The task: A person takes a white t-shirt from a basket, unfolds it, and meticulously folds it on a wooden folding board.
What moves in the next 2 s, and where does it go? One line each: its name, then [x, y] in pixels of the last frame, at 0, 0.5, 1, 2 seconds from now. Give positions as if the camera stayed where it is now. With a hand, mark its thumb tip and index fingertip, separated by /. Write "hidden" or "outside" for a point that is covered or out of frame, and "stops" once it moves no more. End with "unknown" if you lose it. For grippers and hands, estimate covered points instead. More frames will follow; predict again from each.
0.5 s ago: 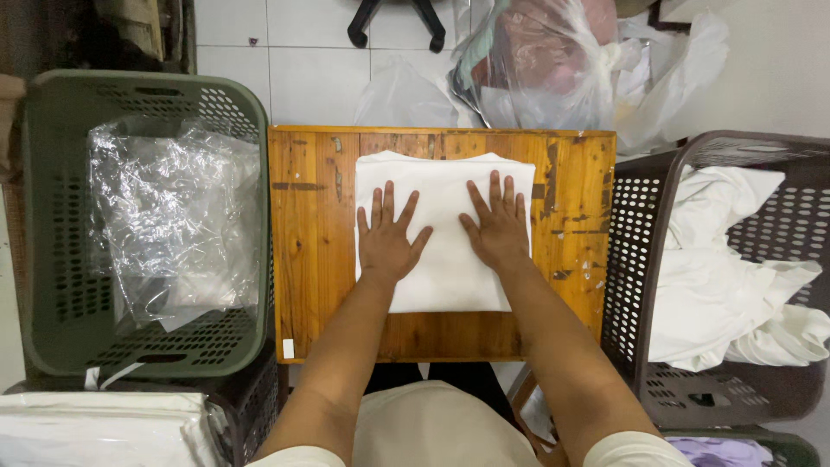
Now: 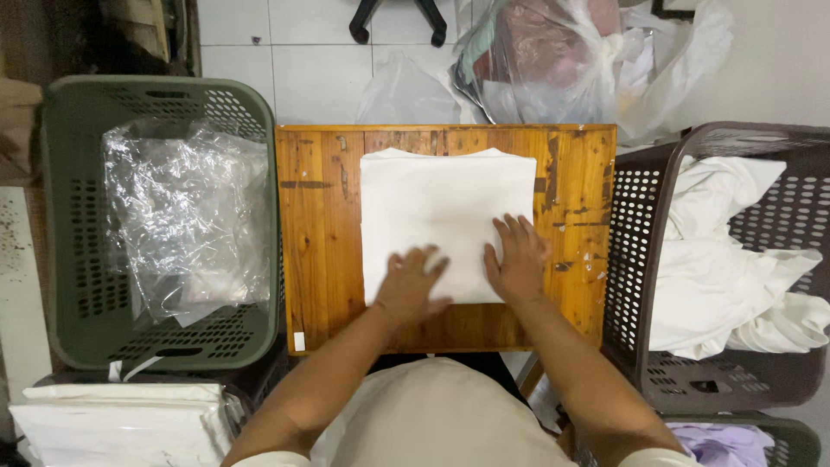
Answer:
folded white t-shirt: [447, 228] [451, 229] [544, 243] [442, 252]
left hand: [451, 303]/[448, 260] [457, 286]/[461, 269] [533, 258]/[536, 234] [364, 297]/[351, 293]
right hand: [489, 246]/[494, 219] [555, 301]/[563, 280] [568, 275]/[550, 272] [488, 304]/[508, 306]

